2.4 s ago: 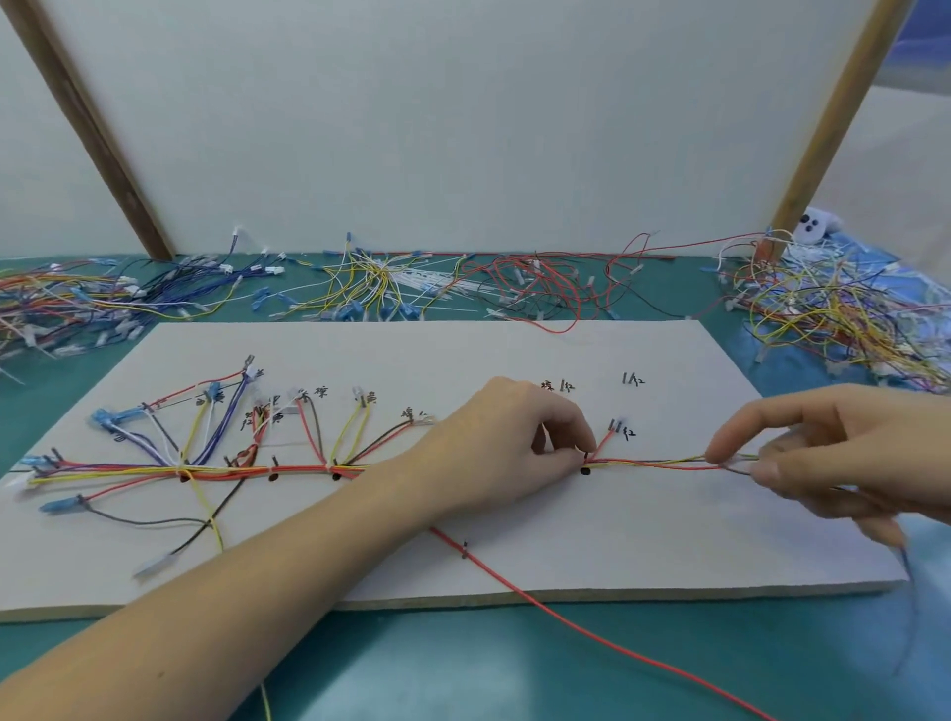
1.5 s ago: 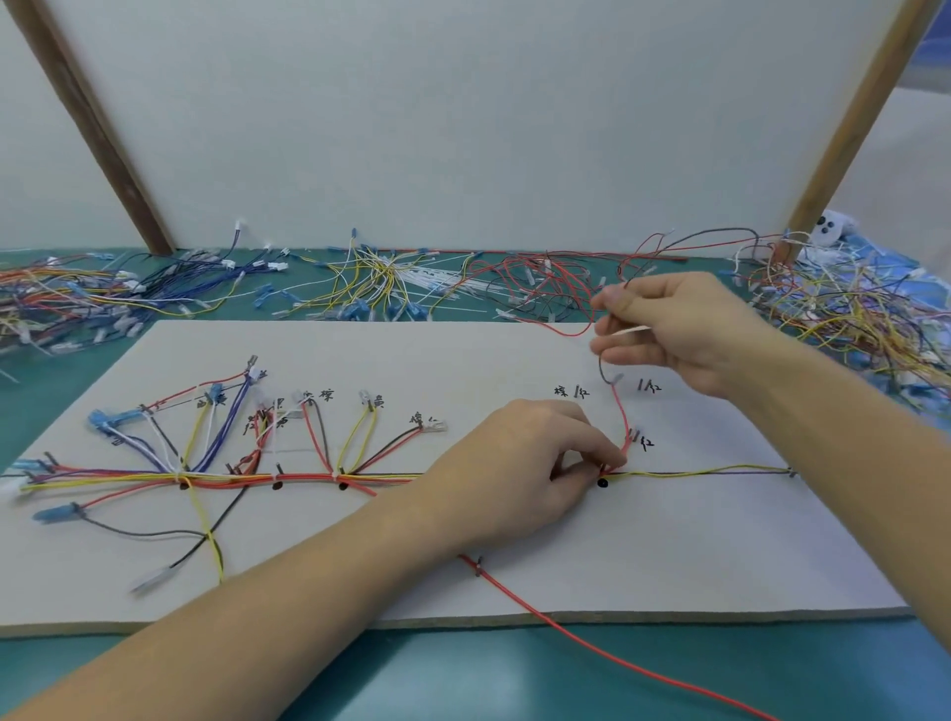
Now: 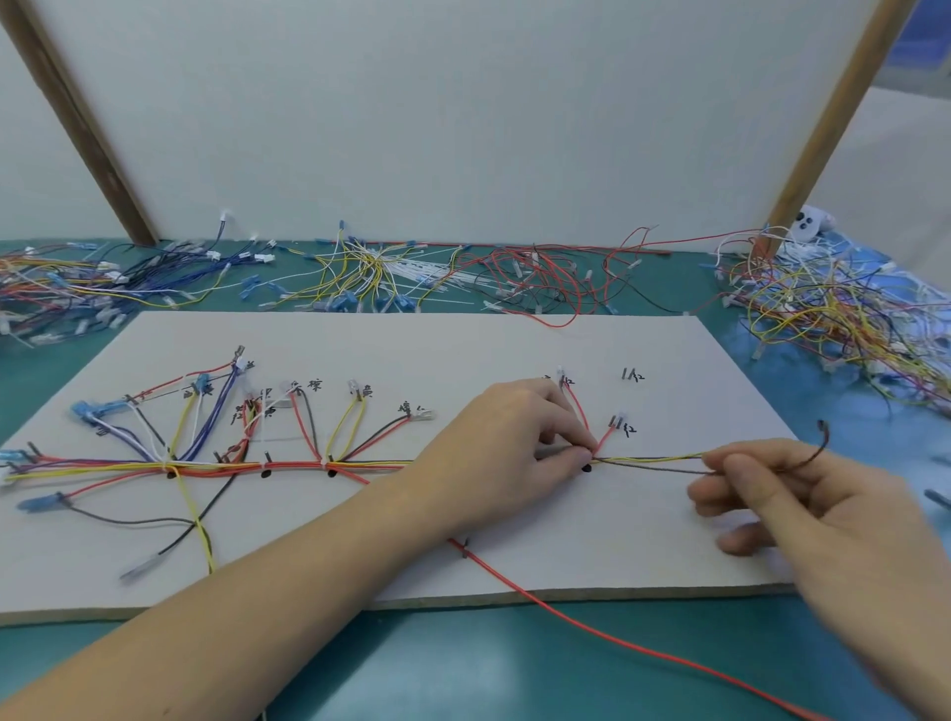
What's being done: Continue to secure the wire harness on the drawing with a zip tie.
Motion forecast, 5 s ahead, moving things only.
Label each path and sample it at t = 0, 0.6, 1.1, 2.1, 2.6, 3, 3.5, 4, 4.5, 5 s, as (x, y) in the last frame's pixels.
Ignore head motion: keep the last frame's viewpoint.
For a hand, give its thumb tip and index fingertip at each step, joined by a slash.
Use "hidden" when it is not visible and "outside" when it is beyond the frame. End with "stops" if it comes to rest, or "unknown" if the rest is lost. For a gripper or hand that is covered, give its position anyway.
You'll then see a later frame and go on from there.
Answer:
black wire joined to red lead: (654, 468) (674, 456) (677, 459) (682, 461) (684, 459) (680, 456) (664, 436) (664, 436) (601, 454) (648, 461)
left hand: (583, 451)/(596, 452) (586, 451)/(599, 452) (583, 453)/(596, 455) (585, 448)/(588, 449) (590, 452)/(589, 449) (584, 444)/(591, 435) (485, 482)/(492, 472) (512, 547)/(505, 511) (583, 439)/(593, 445) (586, 449)/(587, 458)
right hand: (740, 458)/(713, 451) (776, 441)/(769, 446) (774, 452)/(770, 445) (771, 442)/(750, 440) (785, 449)/(768, 450) (783, 464)/(770, 459) (738, 450)/(729, 437) (653, 456)/(640, 433) (630, 470)/(596, 452) (690, 469)/(678, 476)

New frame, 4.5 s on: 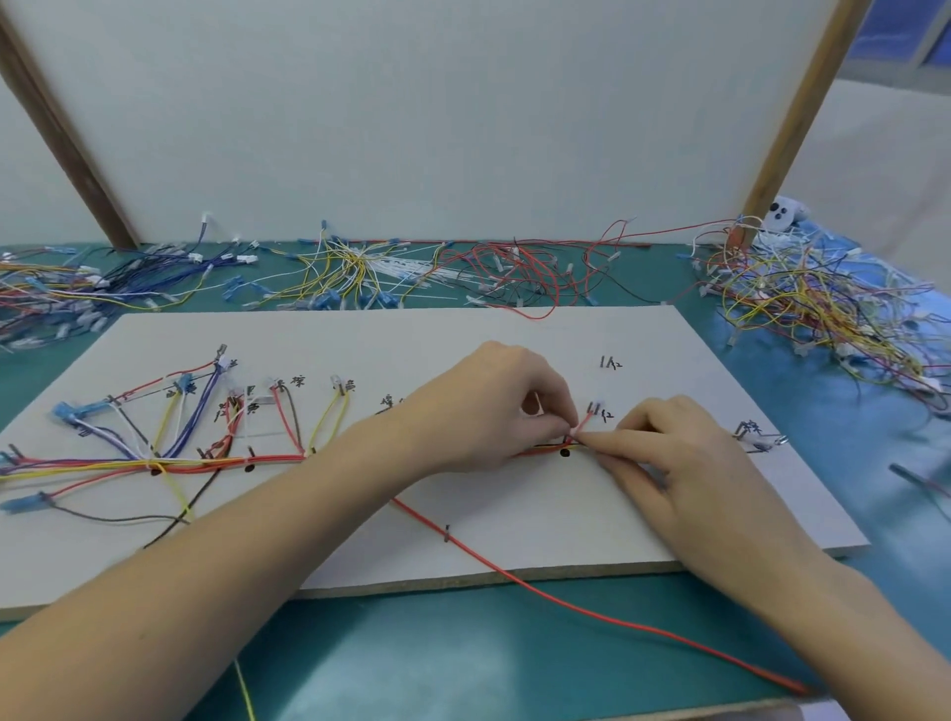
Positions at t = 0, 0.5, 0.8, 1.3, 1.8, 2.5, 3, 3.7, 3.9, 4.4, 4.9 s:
black wire joined to red lead: (576, 437) (621, 443) (654, 428) (652, 443) (655, 441) (655, 438) (726, 435) (739, 435) stops
left hand: (560, 424)/(570, 430) (563, 434)/(564, 443) (571, 434)/(580, 435) (570, 435)/(580, 438) (570, 436)/(581, 438) (571, 433)/(588, 432) (705, 423)/(728, 419) (720, 422)/(741, 433) (717, 420)/(742, 430) (707, 422)/(729, 428) (715, 422)/(733, 429)
right hand: (605, 452)/(573, 437) (662, 448)/(650, 456) (756, 415)/(745, 414) (753, 435)/(751, 441) (759, 434)/(750, 436) (750, 441)/(742, 448) (751, 442)/(744, 443) (751, 435)/(752, 438) (746, 431)/(753, 420) (751, 440)/(748, 419) (752, 424)/(758, 421)

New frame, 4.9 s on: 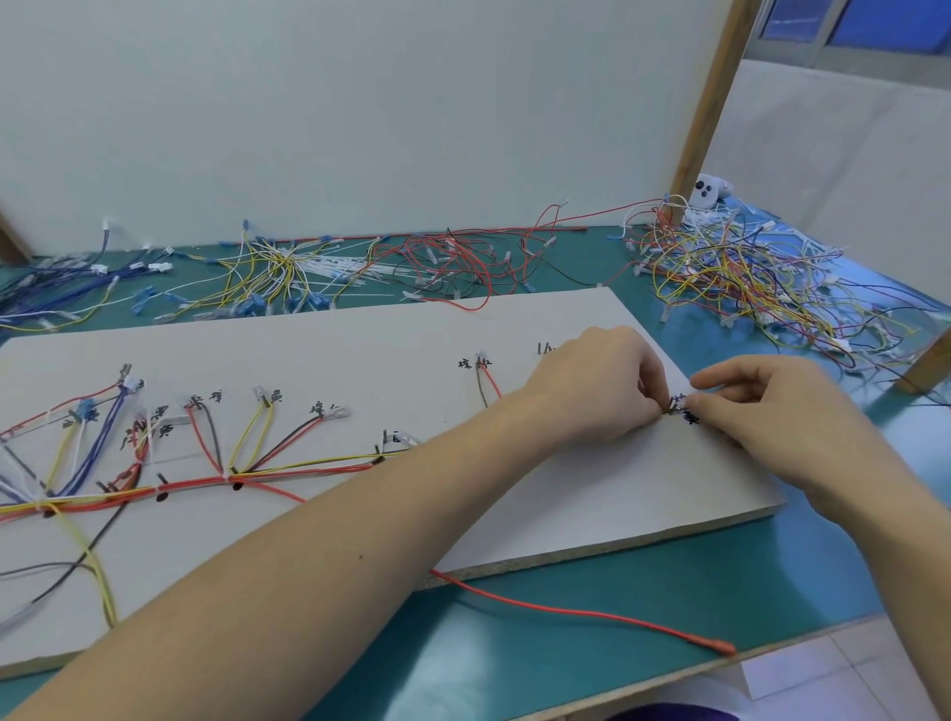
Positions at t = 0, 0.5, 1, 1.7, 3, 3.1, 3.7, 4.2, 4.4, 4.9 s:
black wire joined to red lead: (670, 412) (670, 408) (670, 410) (671, 408) (566, 432) stops
long red wire: (481, 595) (481, 595) (481, 595) (481, 595) (481, 595) (472, 576) (498, 455) (528, 425) (528, 419) (526, 403)
left hand: (646, 399)/(663, 404) (653, 397)/(666, 398) (650, 401)/(666, 397) (652, 398)/(660, 398) (363, 382)/(379, 383) (354, 425)/(365, 420) (386, 473)/(394, 474) (494, 426)/(512, 426) (495, 430)/(512, 427) (494, 429)/(519, 423)
right hand: (681, 398)/(686, 394) (685, 408)/(680, 398) (679, 423)/(674, 419) (693, 419)/(681, 413) (550, 627)/(565, 614) (551, 605)/(573, 625) (602, 438)/(601, 435) (591, 386)/(601, 387) (576, 337)/(571, 336) (528, 338)/(529, 339)

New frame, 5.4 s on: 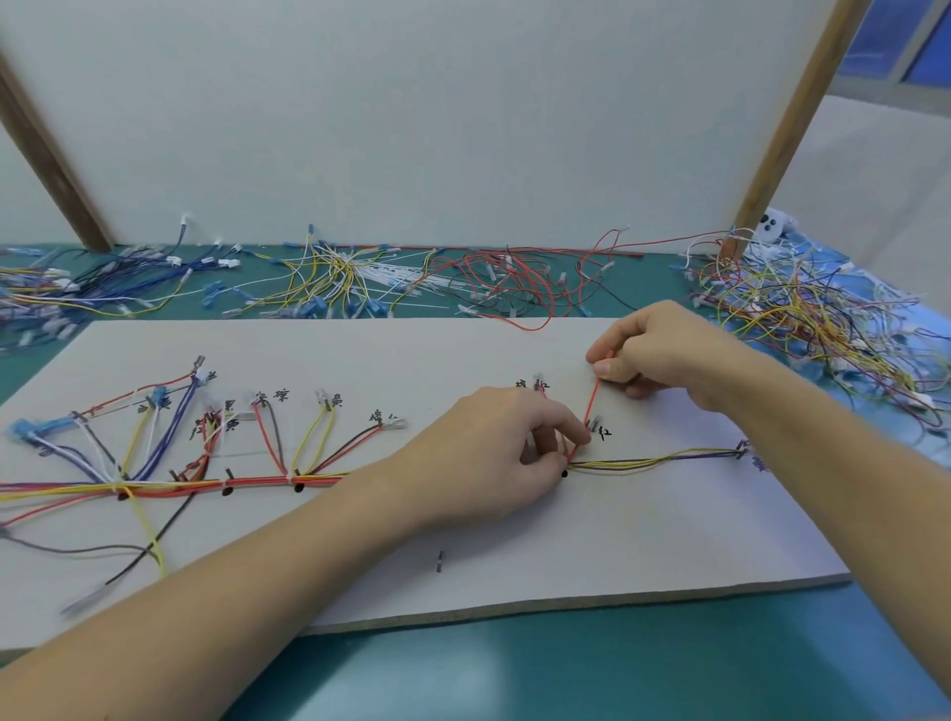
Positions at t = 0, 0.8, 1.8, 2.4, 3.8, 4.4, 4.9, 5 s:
long red wire: (582, 427) (589, 418) (587, 423) (582, 420) (423, 407) stops
white zip tie: hidden hidden hidden hidden hidden (430, 252) (405, 326) (400, 333)
left hand: (557, 455)/(589, 447) (565, 454)/(601, 444) (564, 443)/(584, 440) (518, 380)/(543, 369) (303, 336)/(312, 323) (302, 336)/(311, 323) (296, 320)/(313, 294) (282, 309)/(298, 279)
right hand: (601, 373)/(593, 367) (602, 365)/(591, 362) (592, 352)/(581, 353) (592, 343)/(587, 351) (425, 302)/(440, 297) (452, 237)/(444, 236) (413, 360)/(402, 369) (414, 375)/(401, 379)

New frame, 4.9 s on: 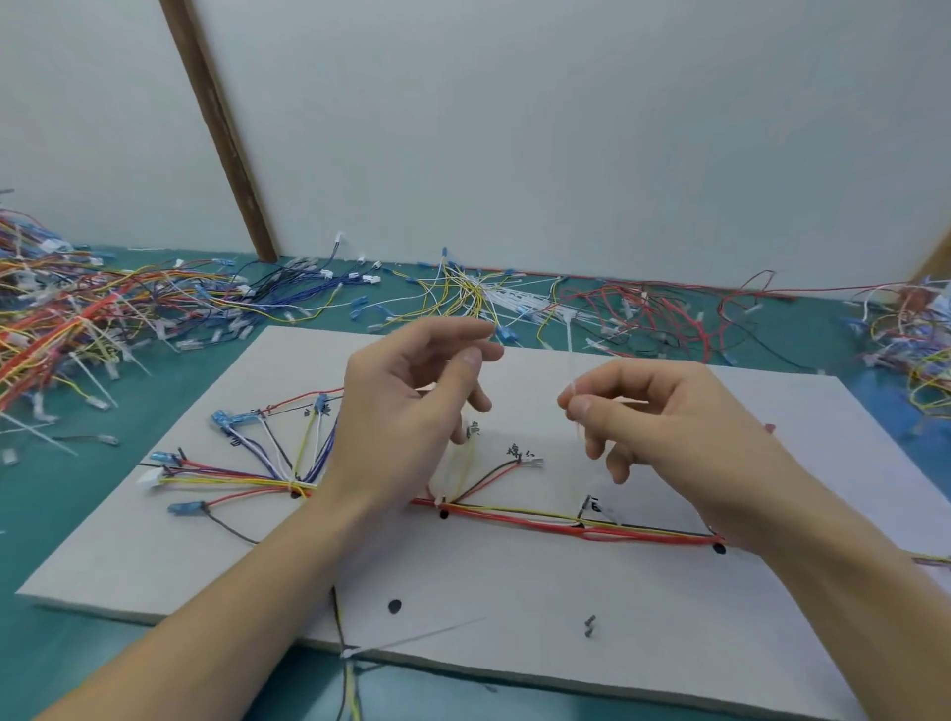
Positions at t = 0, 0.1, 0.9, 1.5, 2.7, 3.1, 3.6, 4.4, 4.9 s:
white zip tie: (572, 372) (566, 378) (592, 400) (595, 391) (619, 400) (588, 457) (573, 478) (571, 503) (573, 503)
left hand: (465, 354)/(485, 331) (455, 342)/(474, 317) (592, 394)/(595, 396) (590, 410)/(584, 414) (575, 420)/(581, 414) (566, 525)/(554, 496) (554, 521)/(553, 510) (541, 525)/(580, 544) (628, 599)/(588, 549)
right hand: (574, 406)/(567, 416) (574, 421)/(565, 426) (579, 434)/(575, 451) (601, 395)/(592, 383) (615, 393)/(611, 385) (591, 416)/(581, 408) (573, 441)/(568, 441) (565, 486)/(562, 493) (572, 494)/(568, 497)

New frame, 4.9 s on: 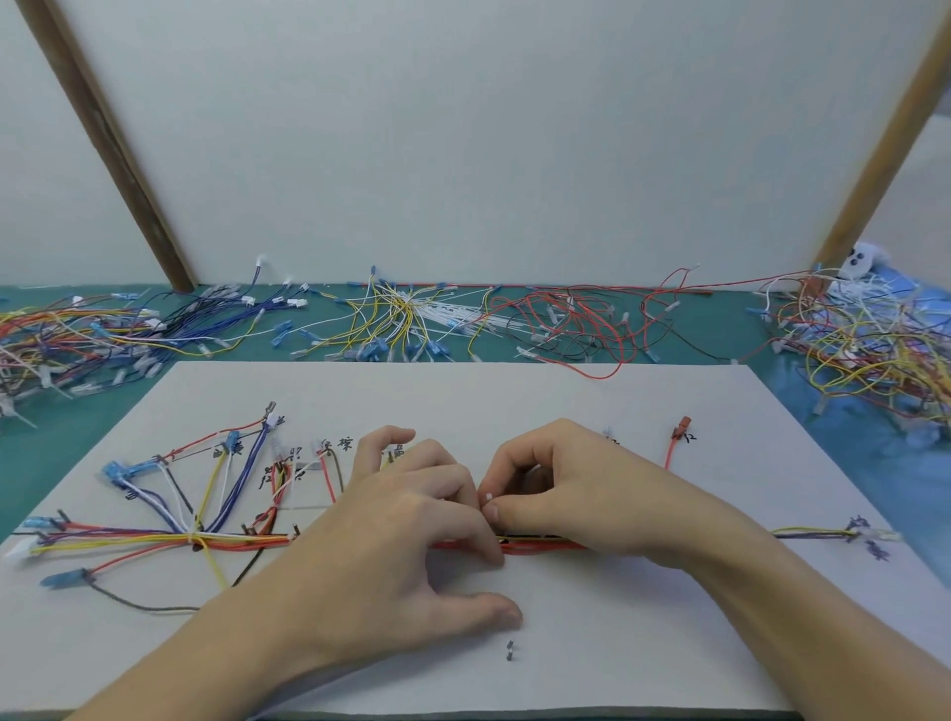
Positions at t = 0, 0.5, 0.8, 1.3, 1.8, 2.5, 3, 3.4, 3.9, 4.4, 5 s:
white zip tie: (492, 520) (492, 516) (493, 523) (492, 527) (493, 540) (494, 520) stops
left hand: (539, 617)/(506, 568) (536, 572)/(493, 563) (535, 619)/(504, 564) (528, 610)/(500, 564) (517, 531)/(498, 552) (525, 587)/(494, 564) (524, 580)/(499, 563) (523, 603)/(499, 562) (524, 601)/(498, 563) (520, 592)/(500, 563) (516, 571)/(498, 558)

